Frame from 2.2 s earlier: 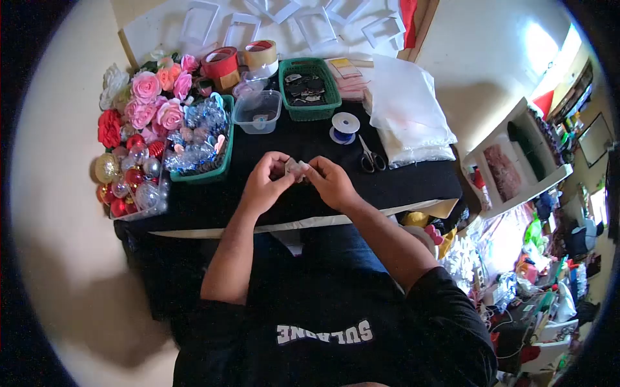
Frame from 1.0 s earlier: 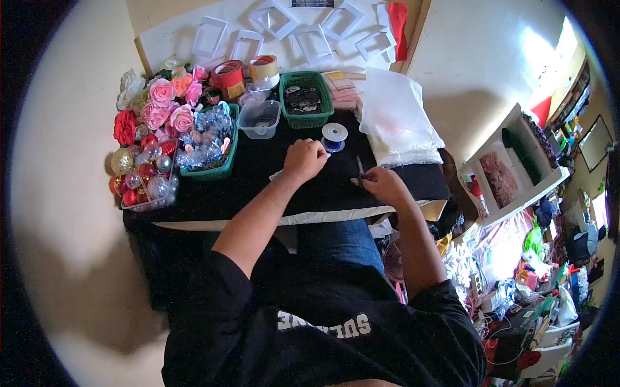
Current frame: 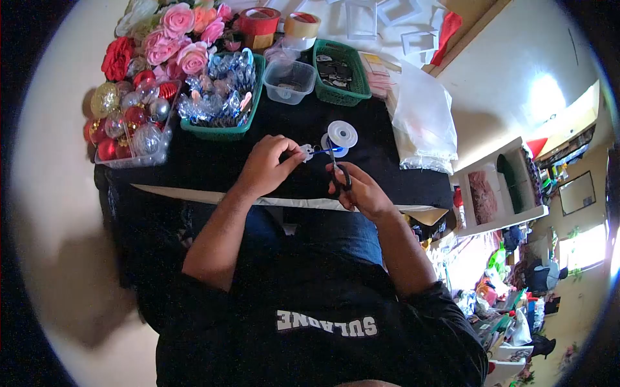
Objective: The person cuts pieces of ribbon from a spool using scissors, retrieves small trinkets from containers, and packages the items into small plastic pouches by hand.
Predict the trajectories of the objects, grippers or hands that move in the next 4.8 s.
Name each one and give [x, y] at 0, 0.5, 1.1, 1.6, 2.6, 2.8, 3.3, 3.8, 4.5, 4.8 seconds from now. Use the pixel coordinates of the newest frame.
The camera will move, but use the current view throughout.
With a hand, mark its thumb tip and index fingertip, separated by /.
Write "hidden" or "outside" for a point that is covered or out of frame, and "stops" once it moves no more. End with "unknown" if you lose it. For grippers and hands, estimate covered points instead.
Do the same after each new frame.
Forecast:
black-handled scissors: [336, 171] [336, 174] [336, 176] [378, 152] [386, 152] stops
white spool of blue ribbon: [339, 138] [339, 138] [339, 138] [339, 138] [367, 121] stops
short piece of blue ribbon: hidden [313, 153] [306, 149] [301, 147] [301, 146] hidden hidden hidden hidden hidden
left hand: [303, 159]/[295, 154] [304, 162]/[300, 151] [302, 156]/[297, 152] [299, 150]/[296, 149] [302, 149]/[299, 148] [324, 139]/[319, 139] [410, 178]/[399, 176] [507, 326]/[473, 333] [159, 237]/outside [326, 136]/[324, 137]
right hand: [339, 169]/[328, 170] [337, 171]/[327, 170] [332, 181]/[327, 171] [381, 158]/[386, 155] [367, 144]/[370, 132] [371, 152]/[373, 145] [371, 158]/[376, 157] [362, 160]/[369, 164] [376, 158]/[380, 159] [415, 133]/[422, 130]

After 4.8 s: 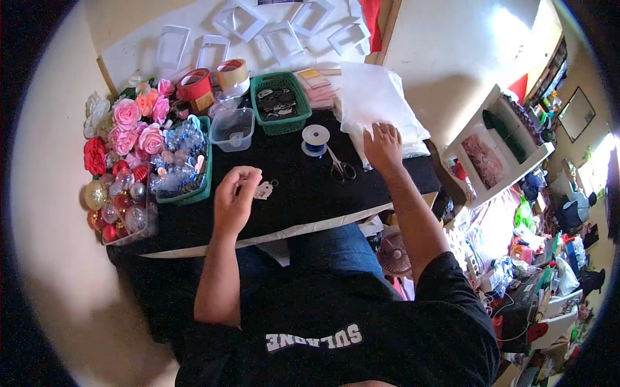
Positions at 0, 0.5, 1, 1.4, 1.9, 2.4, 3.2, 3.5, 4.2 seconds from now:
white charm keychain: [263, 191] [263, 191] [263, 191] [263, 191] [263, 191] [263, 191] [263, 191] [267, 187] [276, 173]
small clear plastic pouch: hidden hidden hidden hidden [353, 149] [271, 199] [248, 171] stops
left hand: [257, 176]/[259, 177] [271, 191]/[267, 181] [277, 191]/[265, 182] [275, 190]/[265, 182] [276, 191]/[265, 183] [266, 185]/[266, 178] [240, 170]/[251, 175] stops
right hand: [366, 131]/[375, 124] [363, 122]/[374, 110] [364, 132]/[374, 127] [368, 147]/[369, 138] [369, 158]/[369, 151] [282, 184]/[278, 176] [263, 191]/[271, 180] [264, 190]/[272, 175] [268, 176]/[281, 164]

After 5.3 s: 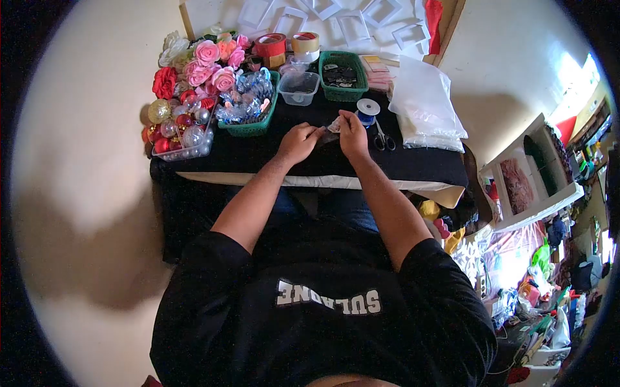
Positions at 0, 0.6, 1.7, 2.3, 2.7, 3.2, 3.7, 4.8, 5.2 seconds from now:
white charm keychain: [335, 125] [323, 129] [317, 131] [315, 129] [311, 133] [308, 135] [314, 125] [307, 126] [308, 127]
small clear plastic pouch: [326, 136] [317, 139] [313, 137] [311, 135] [306, 136] [305, 138] [317, 124] stops
left hand: [322, 131]/[318, 132] [319, 135]/[316, 133] [320, 130]/[318, 128] [314, 124]/[316, 122] [309, 126]/[314, 122] [309, 127]/[314, 123] [305, 123]/[309, 117] stops
right hand: [340, 117]/[340, 112] [328, 123]/[331, 122] [326, 129]/[326, 126] [316, 141]/[323, 126] [313, 143]/[321, 130] [313, 144]/[318, 136] [324, 129]/[328, 128] [316, 141]/[318, 131] [317, 137]/[319, 129]

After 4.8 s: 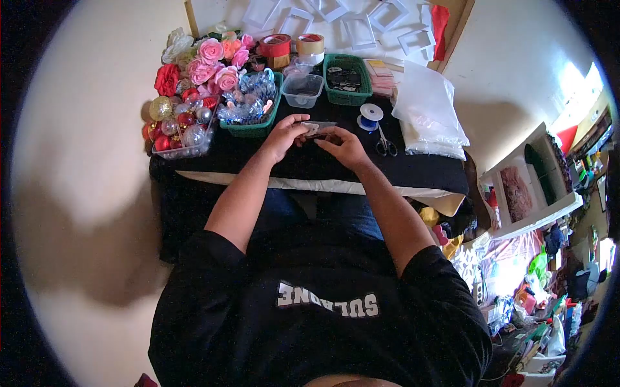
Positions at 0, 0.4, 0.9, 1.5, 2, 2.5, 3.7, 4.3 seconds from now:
white charm keychain: [310, 130] [311, 130] [308, 122] [309, 127] [312, 138] [327, 138] stops
small clear plastic pouch: [318, 130] [319, 128] [312, 118] [314, 124] [311, 131] [325, 132] stops
left hand: [306, 126]/[309, 118] [307, 126]/[311, 119] [305, 129]/[304, 113] [309, 132]/[306, 124] [315, 138]/[304, 137] [323, 145]/[319, 134] [305, 100]/[298, 98] [316, 80]/[310, 76]
right hand: [318, 145]/[320, 135] [320, 141]/[321, 132] [343, 124]/[348, 127] [374, 121]/[374, 123] [380, 121]/[384, 123] [351, 136]/[356, 137] [352, 133]/[354, 130] [355, 131]/[357, 129]

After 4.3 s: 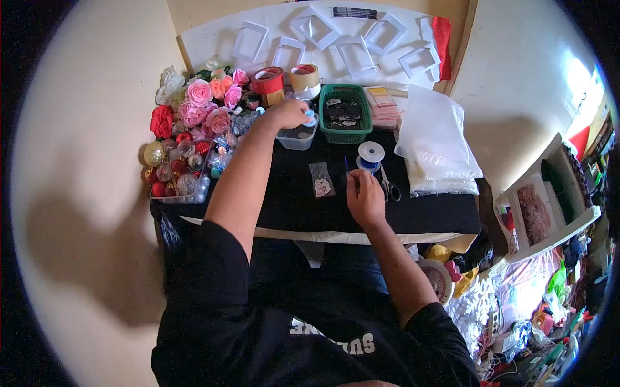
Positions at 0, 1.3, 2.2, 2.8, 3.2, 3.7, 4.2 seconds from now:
small pale blue tag: [310, 118] [314, 185] [316, 187] stops
left hand: [309, 119]/[303, 114] [315, 186]/[312, 183] [315, 189]/[311, 188] [314, 191]/[315, 182] stops
right hand: [350, 179]/[353, 176] [322, 197]/[326, 194] [323, 196]/[328, 193] [317, 195]/[322, 186] stops

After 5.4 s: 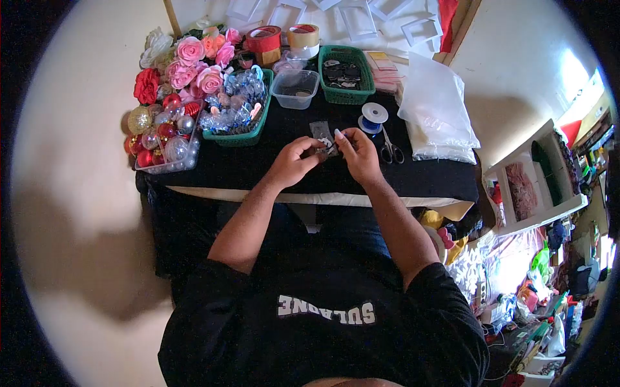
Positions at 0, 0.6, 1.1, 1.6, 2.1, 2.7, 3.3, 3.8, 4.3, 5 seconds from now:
white charm keychain: hidden hidden [321, 149] [306, 139] [310, 148] [314, 159] [317, 157] [320, 159] [319, 161] [319, 172]
short piece of blue ribbon: hidden [333, 129] [343, 122] [333, 124] [316, 140] [319, 142] [326, 142] [324, 145] [321, 146] [316, 148]
small clear plastic pouch: [321, 133] [321, 133] [325, 140] [306, 128] [317, 135] [320, 148] [322, 146] [324, 146] [323, 150] [320, 160]
small pale blue tag: [327, 146] [327, 147] [344, 142] [336, 145] [327, 157] [333, 157] [339, 145] [340, 146] [341, 149] hidden
left hand: [322, 157]/[324, 149] [328, 157]/[320, 146] [320, 151]/[310, 140] [298, 131]/[299, 131] [308, 138]/[306, 137] [320, 143]/[318, 145] [318, 142]/[317, 141] [318, 146]/[317, 141] [316, 146]/[319, 143] [314, 153]/[324, 151]
right hand: [337, 136]/[338, 139] [329, 143]/[334, 143] [344, 133]/[347, 132] [338, 139]/[339, 135] [327, 153]/[326, 147] [329, 150]/[337, 145] [333, 148]/[339, 141] [330, 151]/[333, 140] [328, 152]/[330, 143] [332, 152]/[330, 153]

